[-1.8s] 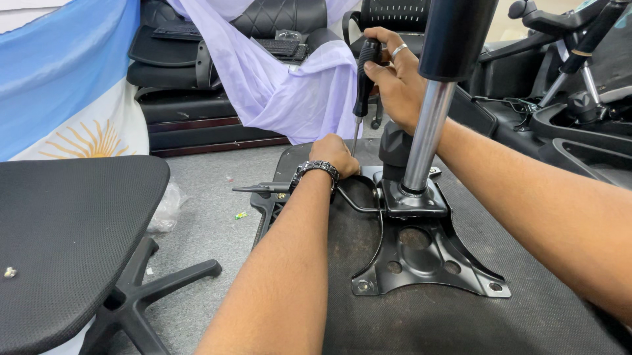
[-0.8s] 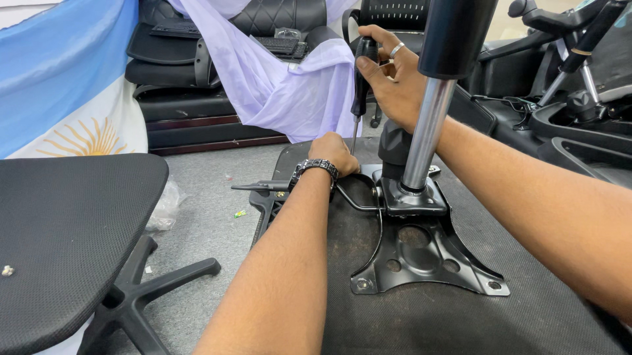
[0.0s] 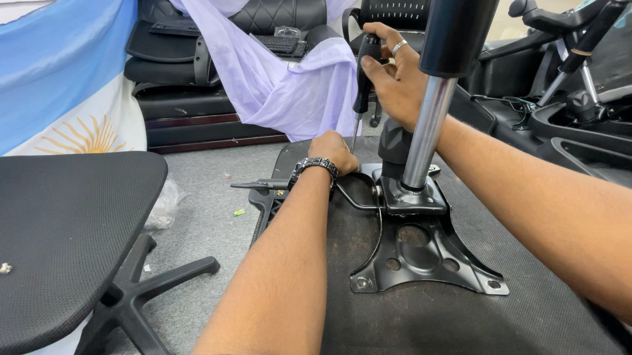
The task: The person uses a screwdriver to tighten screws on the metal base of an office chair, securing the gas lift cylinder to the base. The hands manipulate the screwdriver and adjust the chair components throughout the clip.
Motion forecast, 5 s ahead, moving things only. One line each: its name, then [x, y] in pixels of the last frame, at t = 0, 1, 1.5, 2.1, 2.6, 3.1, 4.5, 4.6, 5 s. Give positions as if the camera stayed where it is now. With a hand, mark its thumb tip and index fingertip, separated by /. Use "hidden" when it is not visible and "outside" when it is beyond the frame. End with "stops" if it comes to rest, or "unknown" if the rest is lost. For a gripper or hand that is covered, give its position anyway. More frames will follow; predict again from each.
black-handled screwdriver: [362, 92] [358, 94] [359, 93] [362, 93] [390, 80] [470, 117] [613, 176] outside outside
small silver screw: hidden hidden hidden hidden [350, 141] [352, 123] [538, 139] [567, 161] hidden
left hand: [356, 169]/[348, 157] [358, 170]/[347, 158] [357, 169]/[348, 157] [357, 169]/[350, 160] [349, 149]/[348, 148] [354, 123]/[355, 119] [416, 84]/[425, 111] [447, 97]/[410, 98] outside
right hand: [361, 59]/[364, 27] [354, 65]/[362, 32] [358, 65]/[365, 31] [358, 67]/[364, 30] [405, 43]/[414, 33] [448, 78]/[451, 85] [560, 132]/[551, 124] [594, 153]/[582, 147] outside

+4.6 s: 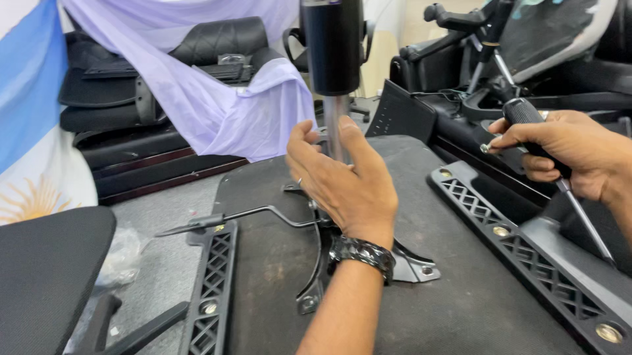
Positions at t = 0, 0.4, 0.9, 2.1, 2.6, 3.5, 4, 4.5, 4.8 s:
black-handled screwdriver: [555, 174] outside outside [491, 183] [399, 112] [377, 110] [373, 113] [379, 104] [377, 103]
left hand: [348, 116]/[321, 120] outside/[626, 235] outside/[623, 276] [366, 135]/[321, 114] [362, 179]/[338, 185] [360, 180]/[338, 187] [361, 173]/[343, 173] [370, 127]/[361, 139] [377, 120]/[369, 143]
right hand: [504, 138]/[496, 134] [615, 251]/[615, 257] [618, 346]/outside [466, 131]/[465, 141] [392, 83]/[422, 48] [363, 87]/[388, 55] [358, 76]/[374, 49] [364, 70]/[377, 53] [362, 73]/[369, 57]

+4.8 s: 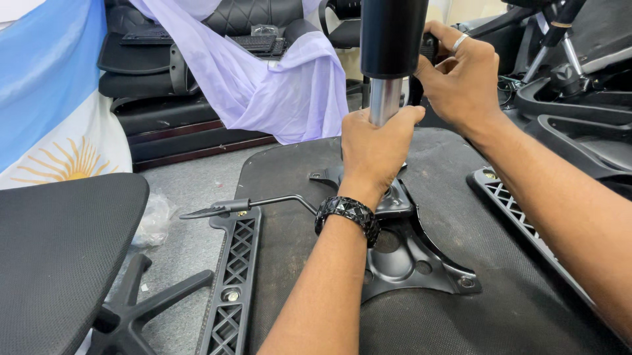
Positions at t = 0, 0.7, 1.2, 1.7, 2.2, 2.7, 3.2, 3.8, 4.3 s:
right hand: [404, 53]/[414, 34] [404, 46]/[416, 42] [407, 44]/[415, 37] [398, 53]/[401, 37] [387, 63]/[402, 48] [401, 49]/[412, 32] [402, 45]/[421, 27] [429, 44]/[425, 31] [422, 48]/[425, 31]

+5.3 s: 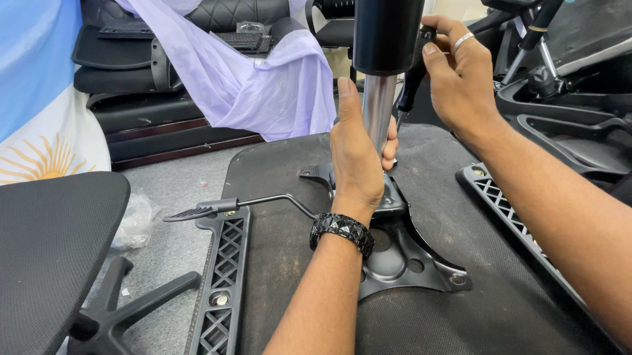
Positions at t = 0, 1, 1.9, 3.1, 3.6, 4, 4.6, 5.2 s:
left hand: [340, 85]/[392, 133] [349, 84]/[392, 135] [343, 86]/[387, 135] [344, 87]/[390, 138] [344, 87]/[394, 139] [342, 86]/[392, 137] [335, 90]/[385, 139] [334, 91]/[380, 143]
right hand: [424, 47]/[420, 24] [415, 50]/[419, 25] [416, 49]/[411, 25] [429, 52]/[436, 29] [429, 51]/[430, 28] [421, 52]/[423, 28] [407, 54]/[415, 22] [402, 59]/[413, 29]

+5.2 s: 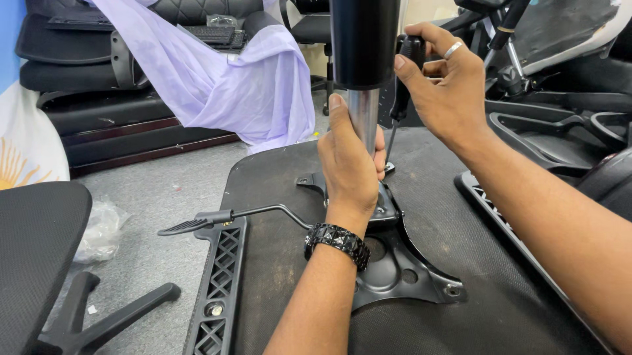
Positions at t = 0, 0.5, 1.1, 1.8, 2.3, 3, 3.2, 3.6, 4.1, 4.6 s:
right hand: [396, 63]/[407, 33] [390, 69]/[390, 40] [382, 58]/[385, 31] [397, 55]/[396, 27] [385, 69]/[389, 29] [381, 72]/[386, 38] [386, 69]/[388, 37] [393, 64]/[399, 35] [400, 57]/[407, 37] [398, 54]/[396, 27]

